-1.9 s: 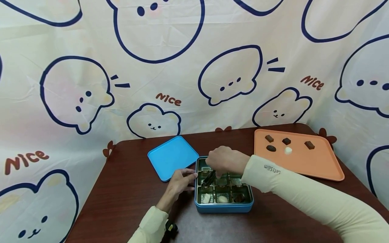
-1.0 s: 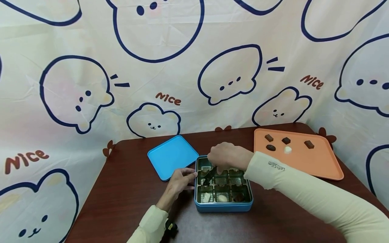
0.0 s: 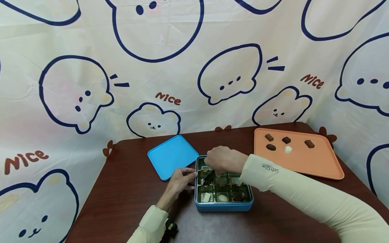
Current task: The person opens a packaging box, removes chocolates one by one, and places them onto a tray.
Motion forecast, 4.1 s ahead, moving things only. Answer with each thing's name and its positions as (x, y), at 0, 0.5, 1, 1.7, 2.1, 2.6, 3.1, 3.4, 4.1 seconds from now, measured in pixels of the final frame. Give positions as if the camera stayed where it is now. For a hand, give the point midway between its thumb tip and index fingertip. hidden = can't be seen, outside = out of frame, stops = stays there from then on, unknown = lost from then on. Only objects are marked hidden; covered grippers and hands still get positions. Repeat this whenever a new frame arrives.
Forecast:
metal tongs: (210, 175) (210, 176) (210, 176) (209, 174) (210, 170) (214, 160) (237, 144) (253, 139) (279, 138)
dark round chocolate: hidden hidden hidden hidden (204, 180) (207, 168) (229, 152) (245, 146) (272, 143)
right hand: (213, 173) (214, 174) (212, 174) (213, 171) (214, 170) (221, 161) (242, 145) (260, 141) (286, 139)

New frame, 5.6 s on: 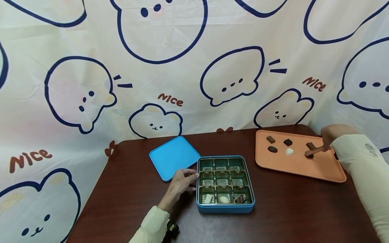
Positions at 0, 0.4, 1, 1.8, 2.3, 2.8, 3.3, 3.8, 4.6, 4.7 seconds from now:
metal tongs: hidden hidden (284, 134) (248, 159) (247, 178) (247, 186) (246, 188) (245, 189) (248, 173) (250, 168)
brown rectangular chocolate: (240, 199) (240, 199) (240, 199) (240, 199) (240, 199) (240, 199) (240, 198) (239, 198) (239, 181) (240, 177)

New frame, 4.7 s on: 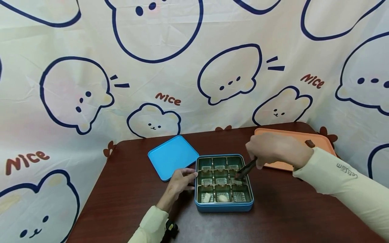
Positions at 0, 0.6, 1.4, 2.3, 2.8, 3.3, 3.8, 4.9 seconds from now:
metal tongs: (249, 167) (265, 147) (278, 148) (275, 146) (249, 149) (234, 167) (231, 182) (229, 191)
brown rectangular chocolate: (239, 175) (257, 153) (272, 155) stops
right hand: (254, 168) (272, 149) (284, 147) (279, 145) (255, 151) (239, 168) (235, 181) (235, 190)

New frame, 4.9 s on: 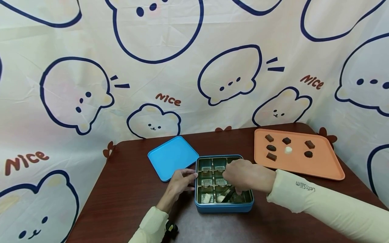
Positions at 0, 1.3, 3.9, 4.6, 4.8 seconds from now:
metal tongs: (229, 192) (234, 172) (294, 146) (230, 162) (223, 171)
white oval chocolate: (221, 198) (223, 180) (289, 158) stops
right hand: (235, 190) (241, 172) (300, 146) (236, 162) (226, 169)

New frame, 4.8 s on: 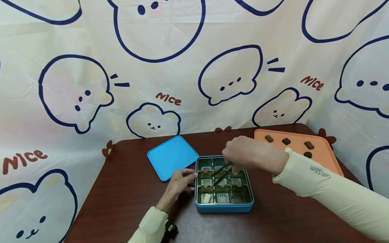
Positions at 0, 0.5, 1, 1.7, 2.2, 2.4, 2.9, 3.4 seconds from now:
metal tongs: (224, 171) (215, 186) (212, 191) (210, 193) (211, 193) (211, 189) (217, 167) (247, 142)
white rectangular chocolate: (207, 198) (207, 198) (207, 198) (206, 198) (205, 197) (204, 196) (209, 175) (239, 149)
right hand: (227, 170) (220, 178) (213, 178) (210, 180) (210, 179) (210, 176) (222, 161) (253, 144)

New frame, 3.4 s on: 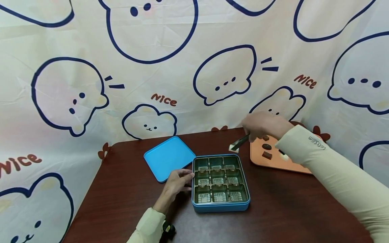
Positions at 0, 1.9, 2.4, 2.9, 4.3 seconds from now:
metal tongs: (242, 141) hidden hidden (297, 144) (269, 169)
white rectangular chocolate: (234, 148) hidden hidden (304, 159) (304, 159)

